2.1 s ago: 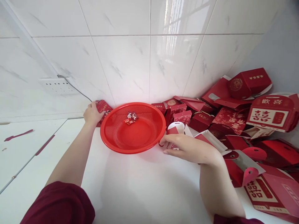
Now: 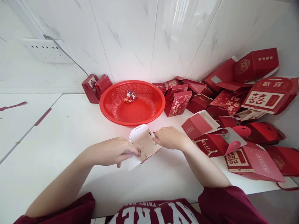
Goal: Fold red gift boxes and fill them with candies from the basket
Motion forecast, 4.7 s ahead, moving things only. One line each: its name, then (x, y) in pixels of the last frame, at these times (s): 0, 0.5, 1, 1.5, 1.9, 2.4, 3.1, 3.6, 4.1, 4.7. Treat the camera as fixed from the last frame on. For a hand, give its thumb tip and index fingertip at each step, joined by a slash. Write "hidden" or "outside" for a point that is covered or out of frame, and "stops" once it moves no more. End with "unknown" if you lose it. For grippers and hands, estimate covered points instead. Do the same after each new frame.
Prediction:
red gift box with white interior and cord handles: (144, 145) (146, 152) (146, 154) (147, 148) (144, 145) (141, 141) (141, 142) (141, 142) (141, 141) hidden
bunch of wrapped candies: (130, 97) (130, 97) (130, 97) (130, 97) (130, 97) (130, 97) (126, 100) (129, 100) (130, 111) (130, 115)
left hand: (133, 156)/(142, 164) (130, 159)/(137, 164) (142, 165)/(142, 147) (148, 167)/(137, 129) (144, 160)/(138, 133) (140, 154)/(136, 130) (138, 157)/(136, 132) stops
right hand: (153, 138)/(159, 141) (145, 157)/(139, 138) (148, 169)/(138, 136) (150, 169)/(155, 128) (145, 161)/(147, 132) (156, 137)/(151, 121) (125, 100)/(125, 99) (127, 100)/(127, 98) (138, 115)/(127, 107) (133, 118)/(130, 115)

